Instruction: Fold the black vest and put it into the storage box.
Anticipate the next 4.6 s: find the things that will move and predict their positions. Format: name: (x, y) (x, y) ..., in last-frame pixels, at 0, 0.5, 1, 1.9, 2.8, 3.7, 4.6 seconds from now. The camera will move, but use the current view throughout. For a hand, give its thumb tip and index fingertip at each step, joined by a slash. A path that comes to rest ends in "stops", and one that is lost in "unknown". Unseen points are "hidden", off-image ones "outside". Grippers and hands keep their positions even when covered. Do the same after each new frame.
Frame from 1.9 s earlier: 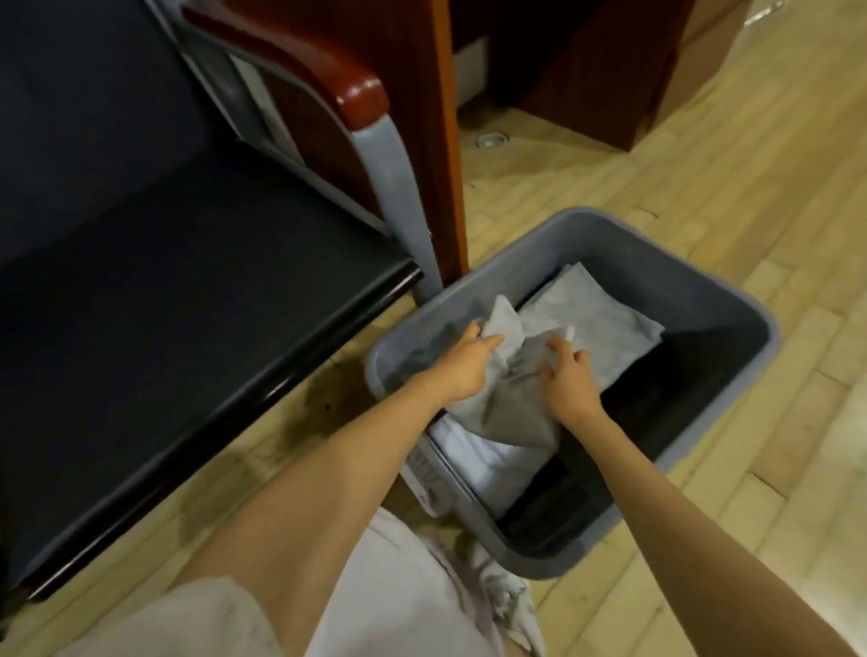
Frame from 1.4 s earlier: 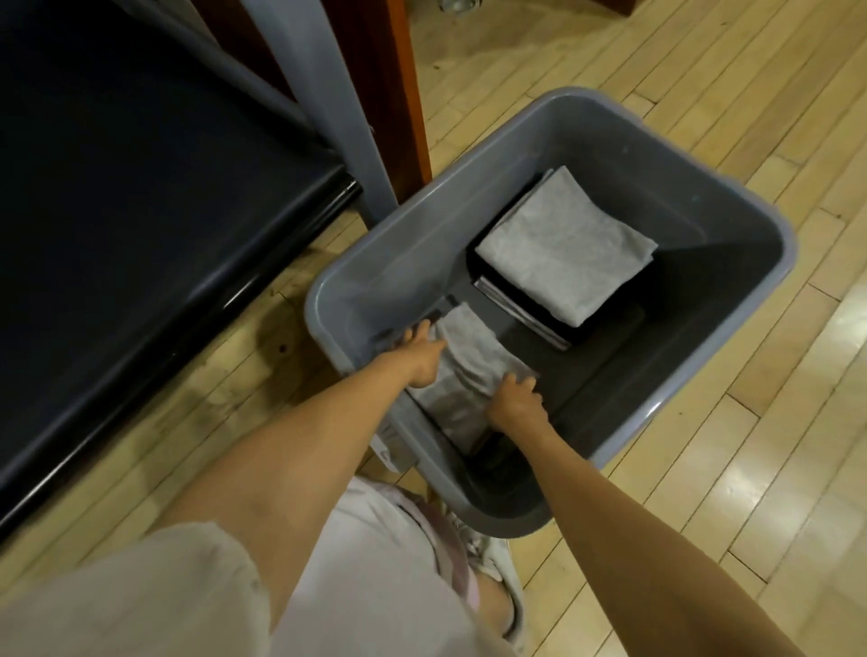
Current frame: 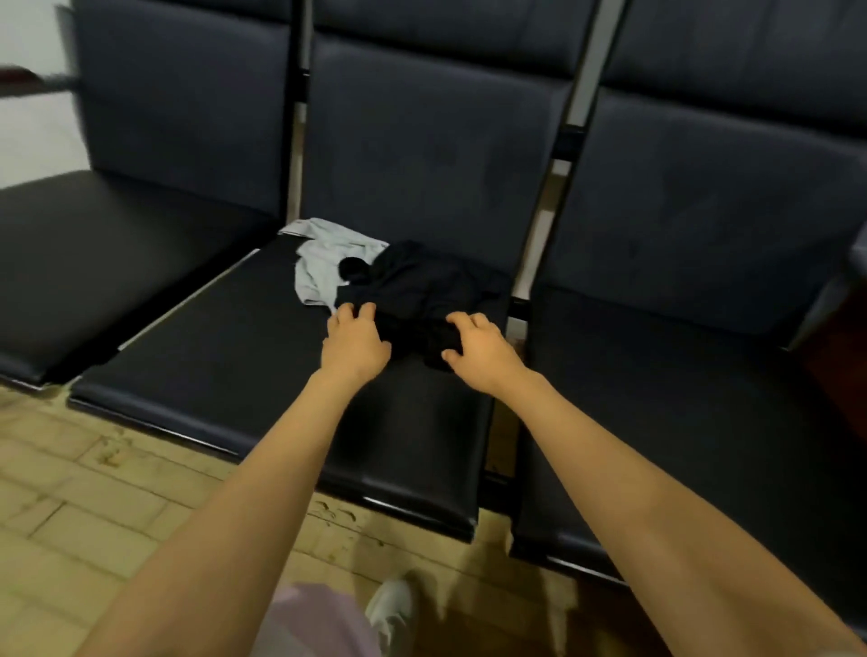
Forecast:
black vest with white label: (410, 309) (403, 300) (542, 375) (690, 549) (672, 524) (861, 565) (727, 427)
left hand: (388, 344)/(371, 305) (399, 340)/(362, 301) (546, 399)/(536, 394) (642, 494)/(632, 433) (602, 486)/(602, 441) (708, 379)/(699, 361) (716, 311)/(733, 227)
right hand: (445, 349)/(449, 313) (441, 303)/(439, 301) (641, 342)/(632, 350) (708, 481)/(728, 435) (743, 520)/(770, 480) outside (847, 330)/outside

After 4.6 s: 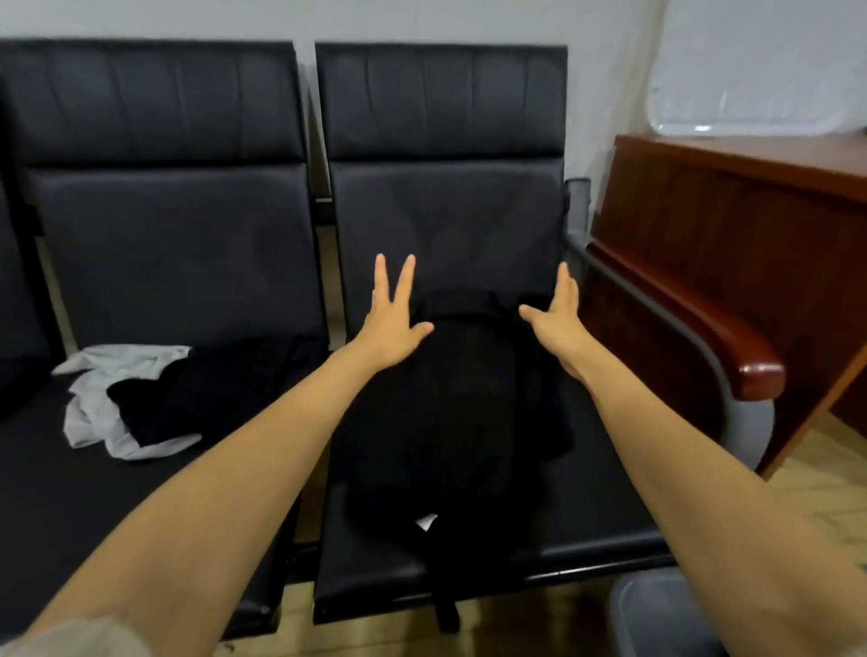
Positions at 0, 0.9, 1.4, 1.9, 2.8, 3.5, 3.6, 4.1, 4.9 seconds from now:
black vest with white label: (458, 420) (460, 490) (460, 523) (450, 520) (466, 494) (471, 448) (478, 450) (477, 434) (468, 398)
left hand: (429, 327)/(414, 259) (418, 446)/(405, 461) (408, 454)/(405, 441) (384, 407)/(374, 392) (427, 409)/(407, 387) (436, 351)/(432, 342) (442, 385)/(433, 382) (426, 394)/(416, 372) (441, 410)/(436, 394)
right hand: (519, 310)/(551, 269) (504, 423)/(515, 430) (504, 442)/(515, 439) (500, 396)/(506, 379) (495, 408)/(511, 387) (500, 342)/(497, 341) (506, 368)/(507, 367) (505, 383)/(511, 365) (509, 401)/(505, 382)

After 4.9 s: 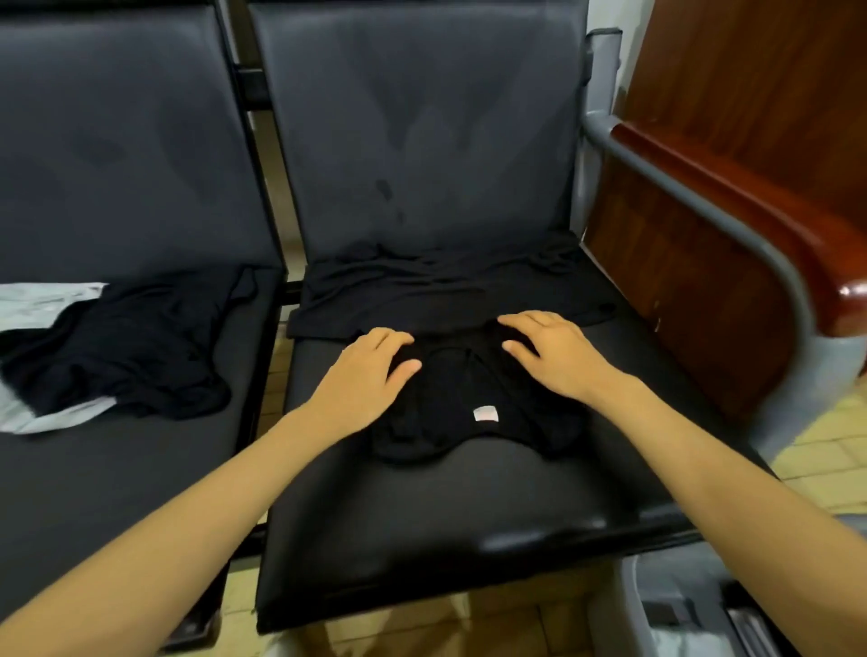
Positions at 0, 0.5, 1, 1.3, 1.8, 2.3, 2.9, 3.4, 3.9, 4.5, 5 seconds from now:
black vest with white label: (454, 339) (459, 356) outside (505, 600) (468, 373) (472, 385) (475, 443) (476, 433) (454, 441) (473, 409) (502, 425)
left hand: (419, 357)/(413, 336) (392, 440)/(396, 424) outside (324, 470)/(346, 472) (384, 237)/(390, 235) (438, 358)/(422, 328) (370, 460)/(357, 418) (299, 444)/(283, 440) (302, 452)/(276, 439) (307, 544)/(283, 516) (411, 494)/(405, 455)
right hand: (507, 340)/(501, 317) (592, 440)/(574, 424) (825, 609)/(814, 632) (737, 425)/(694, 422) (533, 223)/(525, 222) (478, 332)/(481, 309) (474, 422)/(471, 382) (309, 332)/(321, 318) (377, 306)/(378, 288) (320, 335)/(317, 316) (445, 265)/(437, 262)

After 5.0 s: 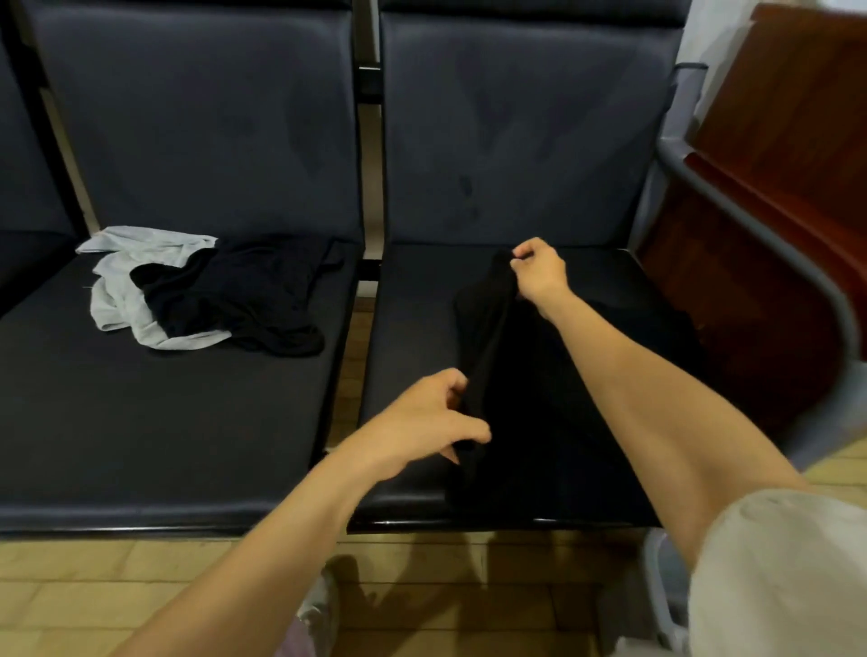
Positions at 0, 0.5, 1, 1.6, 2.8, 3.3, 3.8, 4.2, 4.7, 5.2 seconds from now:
black vest with white label: (562, 400) (596, 424) (488, 404) (514, 389) (441, 390) (443, 415) (541, 550) (535, 432) (544, 434) (524, 433)
left hand: (491, 436)/(486, 406) (527, 478)/(506, 409) (421, 412)/(384, 376) (636, 503)/(624, 438) (455, 447)/(449, 423) (367, 475)/(385, 446) (459, 438)/(469, 412) (461, 367)/(421, 347) (472, 368)/(457, 335) (464, 392)/(433, 358)
right hand: (520, 260)/(513, 256) (483, 342)/(480, 321) (396, 321)/(400, 296) (590, 336)/(603, 314) (470, 364)/(466, 341) (533, 482)/(513, 452) (614, 437)/(589, 439) (600, 376)/(618, 360) (593, 364)/(598, 340) (561, 398)/(561, 370)

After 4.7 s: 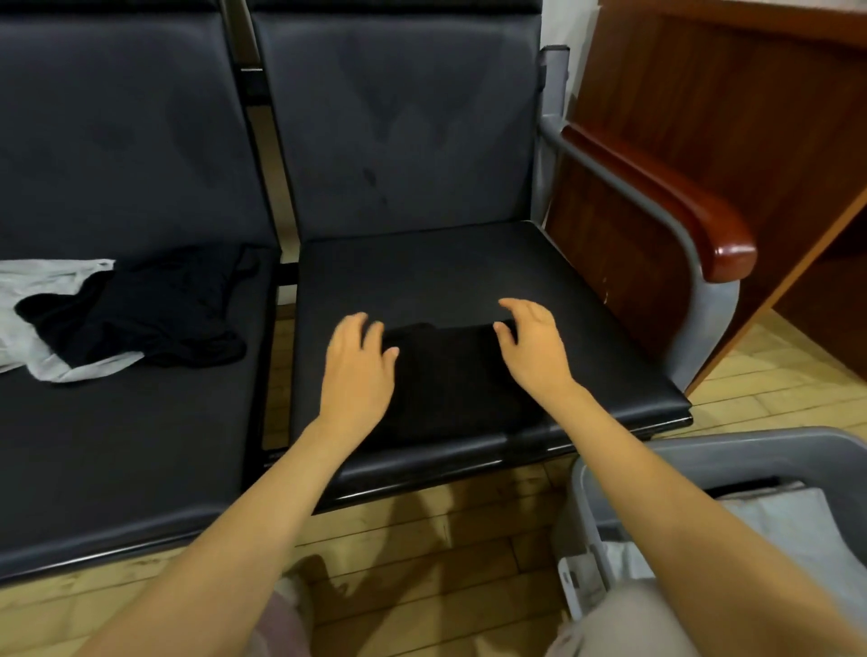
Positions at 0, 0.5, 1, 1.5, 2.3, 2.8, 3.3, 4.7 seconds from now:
black vest with white label: (447, 383) (434, 389) (531, 432) (780, 603) (689, 649) outside stops
black vest: (152, 309) (152, 309) (152, 309) (152, 309) (152, 309) (152, 309) (164, 312) (377, 410)
left hand: (390, 344)/(373, 316) (388, 368)/(355, 342) (469, 392)/(436, 372) (725, 501)/(721, 489) (639, 557)/(640, 549) (430, 401)/(422, 372) (119, 392)/(103, 359) (345, 436)/(338, 393)
right hand: (500, 323)/(502, 301) (477, 358)/(476, 335) (570, 391)/(574, 369) (786, 591)/(797, 583) (704, 626)/(707, 603) (503, 411)/(490, 371) (196, 349)/(189, 319) (411, 420)/(392, 375)

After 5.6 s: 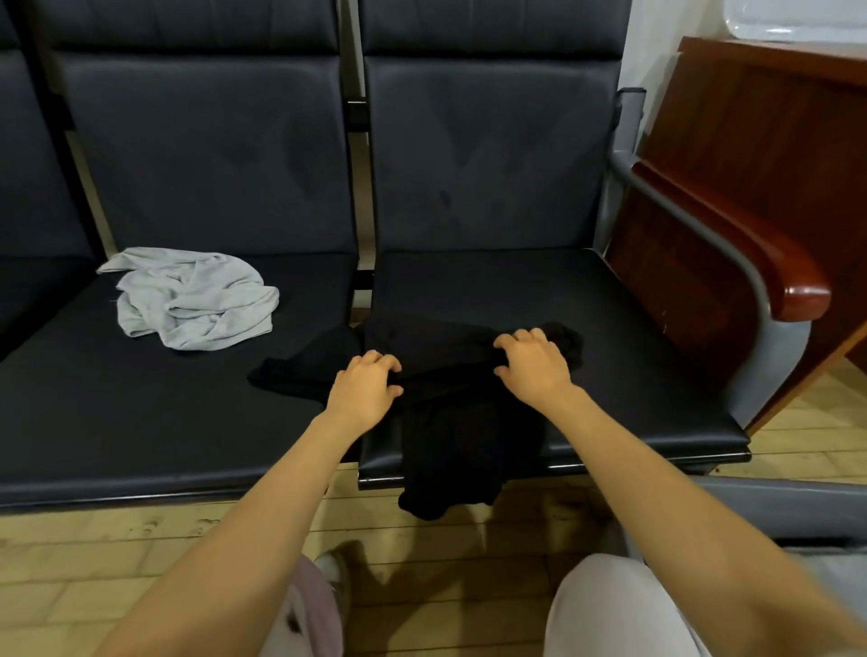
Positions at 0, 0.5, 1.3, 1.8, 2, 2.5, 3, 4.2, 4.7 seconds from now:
black vest: (447, 400) (498, 432) (487, 373) (489, 415) (487, 411) (479, 397) (491, 356) (500, 384) (496, 346)
left hand: (398, 381)/(397, 360) (452, 376)/(446, 380) (426, 241)/(404, 202) (448, 382)/(441, 346) (435, 364)/(412, 338) (407, 318)/(411, 313) (454, 260)/(431, 225) (466, 320)/(447, 299) (467, 271)/(452, 258)
right hand: (495, 361)/(498, 336) (582, 335)/(576, 334) (524, 269)/(543, 222) (532, 354)/(529, 335) (541, 345)/(540, 306) (543, 301)/(544, 300) (543, 264)/(567, 229) (526, 307)/(549, 293) (523, 264)/(540, 250)

